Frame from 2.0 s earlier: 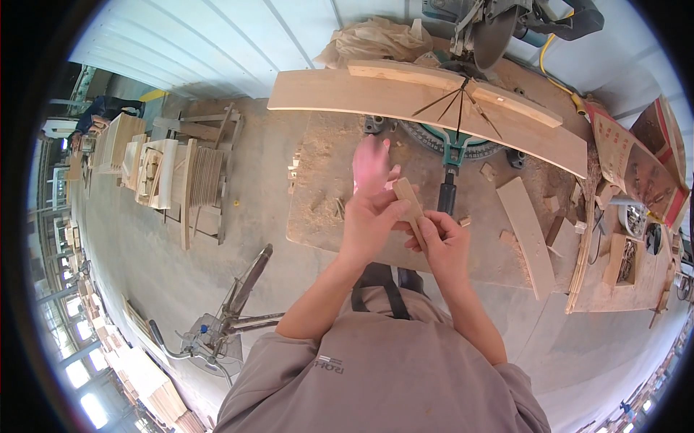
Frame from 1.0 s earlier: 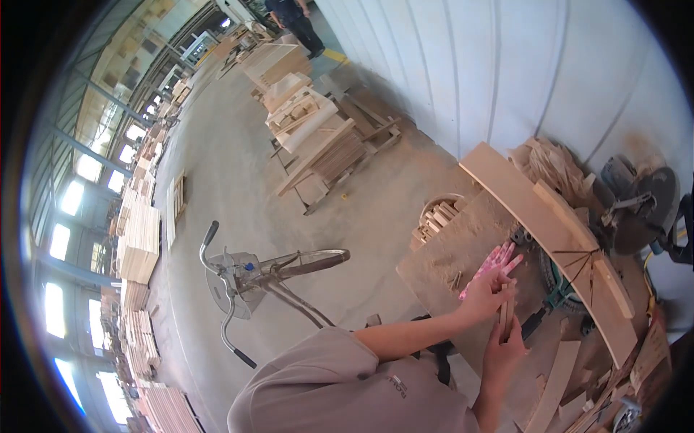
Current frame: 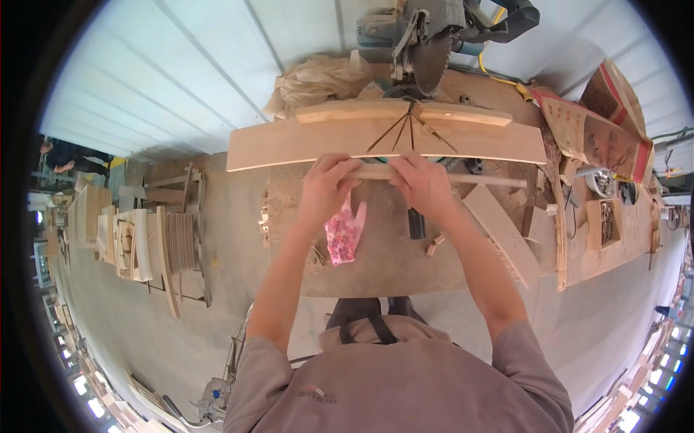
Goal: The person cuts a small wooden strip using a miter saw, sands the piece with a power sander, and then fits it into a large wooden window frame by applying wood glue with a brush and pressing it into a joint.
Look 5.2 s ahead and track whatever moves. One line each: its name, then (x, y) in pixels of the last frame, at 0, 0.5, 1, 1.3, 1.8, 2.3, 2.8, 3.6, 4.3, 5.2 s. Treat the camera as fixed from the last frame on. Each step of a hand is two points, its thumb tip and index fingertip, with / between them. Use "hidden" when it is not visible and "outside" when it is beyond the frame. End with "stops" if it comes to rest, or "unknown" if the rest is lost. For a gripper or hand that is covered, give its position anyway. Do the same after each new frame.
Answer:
short wooden strip: (374, 173) (382, 140) (382, 152) (377, 152) (381, 130) (384, 126) (382, 124) (383, 126) (382, 126) (388, 124)
long thin wooden strip: (450, 178) (449, 145) (446, 146) (441, 146) (442, 137) (449, 134) (448, 133) (450, 135) (435, 131) hidden
miter saw head with black handle: (436, 32) (436, 32) (436, 32) (436, 32) (436, 32) (436, 32) (436, 32) (436, 32) (436, 32) (447, 100)
left hand: (351, 180)/(356, 161) (356, 145)/(358, 132) (357, 149)/(359, 142) (360, 146)/(360, 141) (362, 126)/(356, 123) (364, 127)/(353, 126) (368, 134)/(355, 129) (369, 133)/(357, 134) (373, 130)/(372, 126) (375, 129)/(375, 125)
right hand: (397, 180)/(396, 165) (411, 141)/(412, 136) (410, 144)/(410, 137) (404, 149)/(401, 138) (406, 136)/(407, 125) (411, 130)/(412, 121) (412, 128)/(412, 123) (413, 130)/(412, 123) (565, 50)/(548, 41) (501, 137)/(503, 121)

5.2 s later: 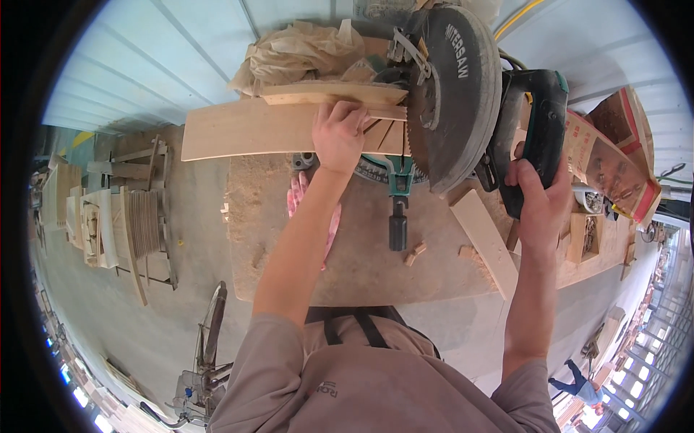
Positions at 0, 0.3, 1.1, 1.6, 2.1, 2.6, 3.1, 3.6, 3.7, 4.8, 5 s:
short wooden strip: (382, 111) hidden hidden (385, 111) (382, 111) (379, 116) (385, 124) (350, 154) (341, 163) (545, 351) (555, 347)
miter saw head with black handle: (461, 97) (468, 100) (451, 61) (466, 83) (455, 100) (468, 59) (471, 7) (494, 29) (470, 25) hidden hidden
left hand: (365, 115)/(366, 111) (369, 124)/(370, 114) (362, 120)/(362, 112) (365, 115)/(367, 110) (365, 115)/(368, 110) (364, 120)/(362, 108) (366, 127)/(364, 114) (333, 163)/(340, 144) (333, 182)/(334, 161) (550, 341)/(549, 340) (558, 339)/(558, 339)
right hand: (524, 161)/(529, 142) (511, 163)/(511, 150) (514, 104)/(516, 115) (539, 100)/(539, 106) (518, 139)/(521, 133) (549, 48)/(539, 62) outside outside outside (543, 360)/(542, 359) (552, 356)/(551, 354)

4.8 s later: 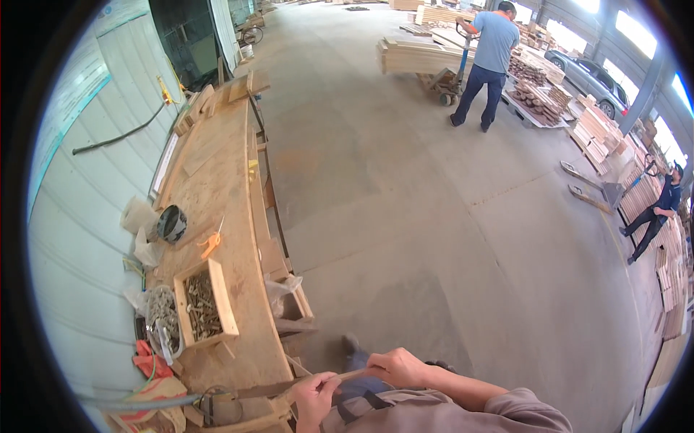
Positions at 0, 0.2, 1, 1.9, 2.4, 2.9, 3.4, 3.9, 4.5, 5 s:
short wooden strip: (354, 375) (348, 320) (347, 116) (323, 56) (297, 45) (283, 43) (247, 53) (215, 68) (180, 90) (152, 116)
left hand: (335, 379)/(336, 377) (335, 320)/(336, 316) (334, 126)/(334, 126) (298, 64)/(296, 66) (281, 65)/(281, 67) (263, 62)/(262, 64) (241, 73)/(240, 76) (219, 80)/(219, 81) (192, 102)/(193, 104) (167, 126)/(169, 128)
right hand: (369, 372)/(370, 367) (365, 316)/(364, 311) (350, 118)/(352, 119) (322, 56)/(323, 58) (299, 44)/(300, 46) (283, 43)/(284, 44) (251, 52)/(250, 53) (217, 66)/(216, 68) (181, 89)/(182, 90) (152, 114)/(152, 116)

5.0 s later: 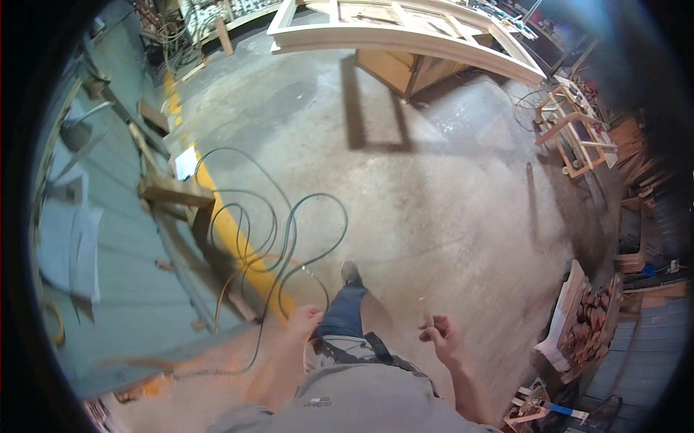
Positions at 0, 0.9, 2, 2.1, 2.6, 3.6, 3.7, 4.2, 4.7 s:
short wooden strip: (427, 318) (384, 36) (411, 54) (413, 54) (412, 54) (411, 58) (412, 58) (410, 61) hidden
left hand: (324, 313)/(323, 313) (379, 35)/(378, 36) (404, 51)/(406, 52) (405, 52)/(406, 53) (407, 53)/(407, 54) (401, 57)/(392, 63) (401, 56)/(392, 63) (401, 57)/(391, 63) (426, 56)/(412, 62)
right hand: (432, 324)/(429, 319) (453, 67)/(452, 63) (455, 44)/(454, 42) (454, 41)/(452, 39) (423, 54)/(430, 56) (423, 54)/(426, 58) (425, 54)/(426, 59) (425, 58)/(431, 63) (438, 43)/(440, 42)

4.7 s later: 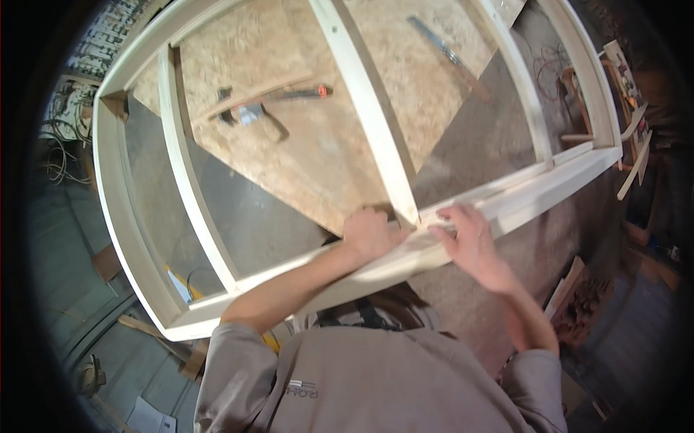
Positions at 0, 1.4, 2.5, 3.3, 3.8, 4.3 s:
short wooden strip: hidden (376, 235) (593, 229) (618, 127) (595, 55) outside
left hand: (408, 231)/(380, 225) (366, 244)/(377, 236) (593, 233)/(592, 230) (620, 130)/(616, 125) (595, 53)/(596, 56) outside
right hand: (438, 228)/(444, 215) (423, 225)/(429, 229) (565, 253)/(564, 252) (613, 141)/(612, 142) (600, 51)/(598, 44) outside

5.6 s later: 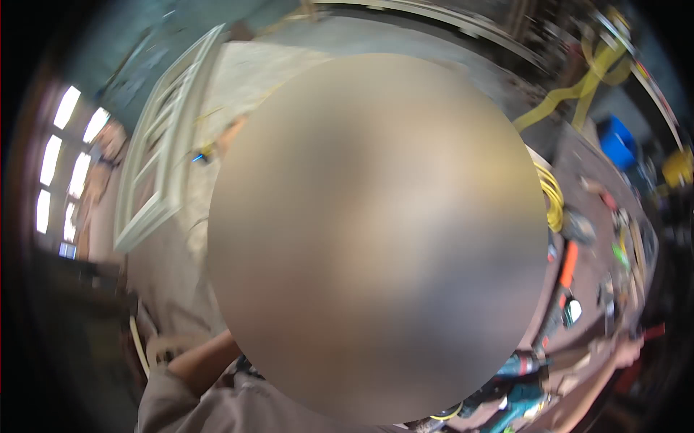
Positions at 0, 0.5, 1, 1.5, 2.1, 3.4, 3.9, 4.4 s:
short wooden strip: hidden (285, 300) hidden hidden hidden (121, 176) (124, 155) (128, 136)
plastic glue cup: (627, 349) (328, 294) (149, 257) (125, 238) (113, 232) (116, 170) (122, 134) (130, 121)
red-handled glue brush: (651, 332) (217, 312) (135, 283) (118, 261) (106, 249) (103, 161) (129, 128) (141, 124)
dark gray rag: (389, 320) (389, 320) (169, 212) (139, 184) (168, 148) stops
left hand: (284, 295)/(282, 294) (292, 335)/(281, 275) (141, 266)/(137, 248) (129, 238)/(122, 232) (120, 232)/(116, 228) (124, 177)/(123, 167) (128, 153)/(130, 144) (132, 141)/(136, 133)
right hand: (632, 332)/(643, 335) (296, 313)/(282, 278) (136, 222)/(139, 216) (121, 184)/(120, 183) (124, 197)/(123, 184) (117, 172)/(117, 174) (140, 136)/(140, 138) (149, 130)/(149, 130)

